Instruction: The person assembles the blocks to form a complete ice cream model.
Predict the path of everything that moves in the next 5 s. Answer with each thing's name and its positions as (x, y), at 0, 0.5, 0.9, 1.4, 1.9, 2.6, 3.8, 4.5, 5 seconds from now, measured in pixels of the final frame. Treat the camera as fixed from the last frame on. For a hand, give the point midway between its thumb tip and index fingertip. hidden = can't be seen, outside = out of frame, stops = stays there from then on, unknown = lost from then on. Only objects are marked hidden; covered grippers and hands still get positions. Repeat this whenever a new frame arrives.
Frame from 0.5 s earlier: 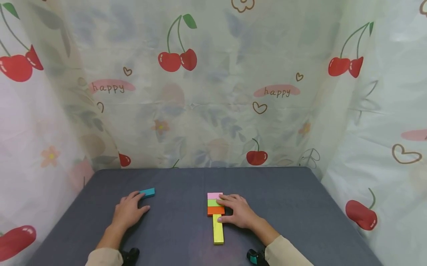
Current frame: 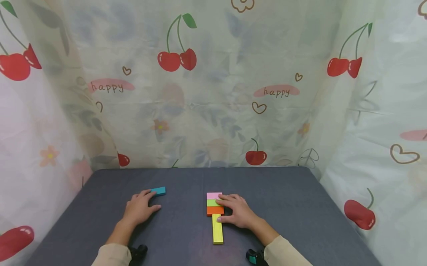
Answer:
blue rectangular block: (158, 191) (167, 190) (175, 190) (184, 191) (190, 191) (197, 191) (202, 186) (211, 189) (213, 189)
left hand: (160, 196) (168, 195) (176, 196) (186, 197) (191, 196) (198, 196) (205, 190) (211, 194) (213, 195)

